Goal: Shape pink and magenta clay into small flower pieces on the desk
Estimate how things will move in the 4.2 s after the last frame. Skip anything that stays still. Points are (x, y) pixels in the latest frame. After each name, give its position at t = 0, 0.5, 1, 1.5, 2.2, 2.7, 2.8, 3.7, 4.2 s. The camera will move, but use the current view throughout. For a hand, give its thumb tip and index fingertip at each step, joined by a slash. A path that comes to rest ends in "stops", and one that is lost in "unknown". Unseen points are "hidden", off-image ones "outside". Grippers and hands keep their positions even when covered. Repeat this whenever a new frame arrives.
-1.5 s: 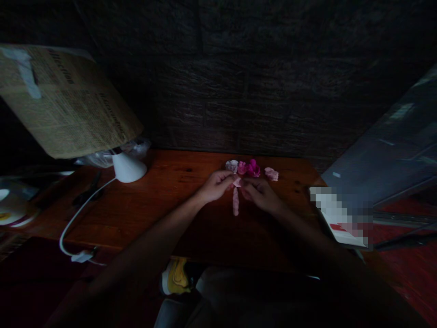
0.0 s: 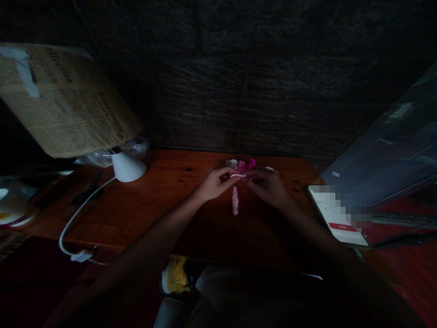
small flattened light pink clay piece: (238, 176) (236, 177) (236, 180) (238, 179) (239, 178) (239, 179) (239, 180) (238, 185) (238, 185)
left hand: (239, 178)/(239, 177) (238, 177)/(239, 178) (238, 176)/(237, 181) (238, 173)/(237, 180) (238, 175)/(234, 185) (241, 176)/(237, 186) stops
right hand: (243, 179)/(240, 178) (241, 179)/(239, 181) (239, 180)/(239, 181) (239, 178)/(240, 179) (237, 181)/(236, 183) (240, 180)/(238, 180) (239, 178)/(240, 180) (238, 183)/(242, 188) (239, 182)/(242, 190)

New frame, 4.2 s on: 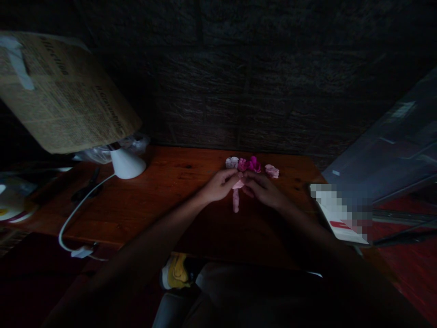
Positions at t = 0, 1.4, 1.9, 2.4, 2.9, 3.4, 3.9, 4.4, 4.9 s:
small flattened light pink clay piece: (239, 182) (244, 177) (243, 177) (243, 173) (242, 169) (241, 170) (241, 171) stops
left hand: (244, 175)/(241, 184) (246, 175)/(245, 184) (243, 173)/(242, 181) (245, 171)/(240, 181) (242, 170)/(239, 177) (241, 171)/(239, 169) (242, 171)/(239, 171) (244, 175)/(240, 173) (244, 173)/(242, 176)
right hand: (240, 179)/(243, 187) (245, 170)/(248, 184) (242, 178)/(239, 188) (239, 179)/(243, 190) (240, 179)/(241, 183) (244, 175)/(246, 173) (243, 174)/(242, 174) stops

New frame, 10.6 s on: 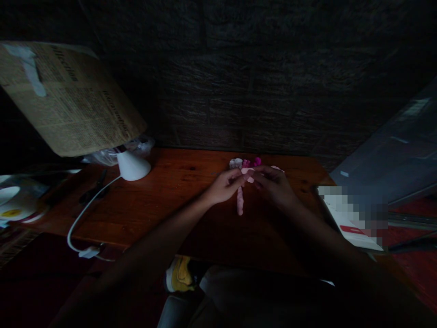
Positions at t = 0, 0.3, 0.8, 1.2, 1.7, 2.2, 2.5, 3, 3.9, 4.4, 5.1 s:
left hand: (249, 176)/(247, 182) (247, 177)/(246, 183) (249, 176)/(248, 184) (247, 175)/(240, 185) (246, 174)/(242, 183) (249, 174)/(246, 186) (248, 173)/(246, 185) (245, 171)/(243, 171) (248, 173)/(243, 176) (248, 172)/(245, 175) (246, 173)/(243, 178)
right hand: (249, 173)/(247, 174) (249, 171)/(246, 177) (247, 173)/(246, 179) (246, 175)/(246, 181) (247, 173)/(246, 184) (246, 175)/(249, 192) (248, 175)/(250, 191) (246, 177)/(247, 179) (245, 176)/(245, 179) stops

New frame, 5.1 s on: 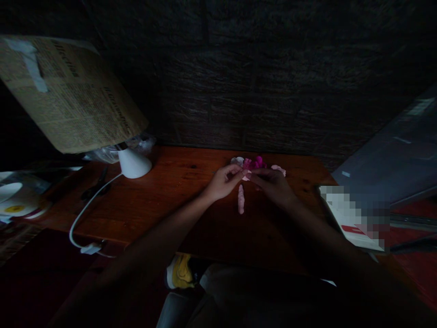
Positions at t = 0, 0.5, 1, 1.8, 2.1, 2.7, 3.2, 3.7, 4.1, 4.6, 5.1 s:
left hand: (248, 172)/(244, 177) (248, 173)/(245, 184) (249, 173)/(252, 187) (248, 170)/(246, 179) (249, 171)/(245, 181) (250, 176)/(247, 186) (250, 172)/(247, 186) (249, 170)/(248, 188) (249, 171)/(246, 191) (250, 170)/(247, 185) (247, 168)/(244, 174)
right hand: (245, 176)/(243, 177) (244, 178)/(243, 181) (244, 180)/(248, 191) (246, 177)/(244, 181) (246, 177)/(247, 181) (247, 178)/(255, 195) (250, 176)/(254, 195) (249, 174)/(251, 197) (250, 173)/(246, 196) (246, 176)/(247, 197) (250, 171)/(249, 185)

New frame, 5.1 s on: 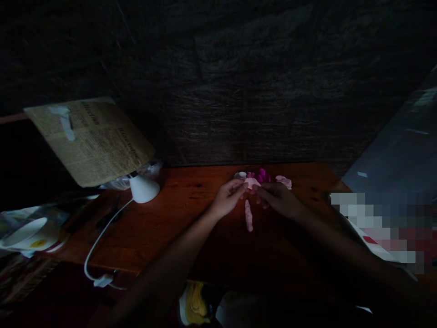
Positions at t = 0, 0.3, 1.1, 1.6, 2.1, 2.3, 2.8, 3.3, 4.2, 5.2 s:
small flattened light pink clay piece: (252, 183) (253, 185) (249, 190) (247, 191) (249, 195) (249, 194) (250, 196) (250, 196) (250, 191) (251, 192)
left hand: (250, 184)/(249, 189) (253, 187)/(248, 192) (252, 190)/(246, 186) (251, 189)/(244, 189) (250, 192)/(247, 192) (250, 192)/(248, 192) (251, 194)/(250, 194) (250, 193)/(253, 194) (249, 189)/(247, 189) (249, 189)/(249, 191)
right hand: (253, 187)/(255, 200) (253, 188)/(256, 193) (255, 190)/(251, 186) (250, 194)/(249, 194) stops

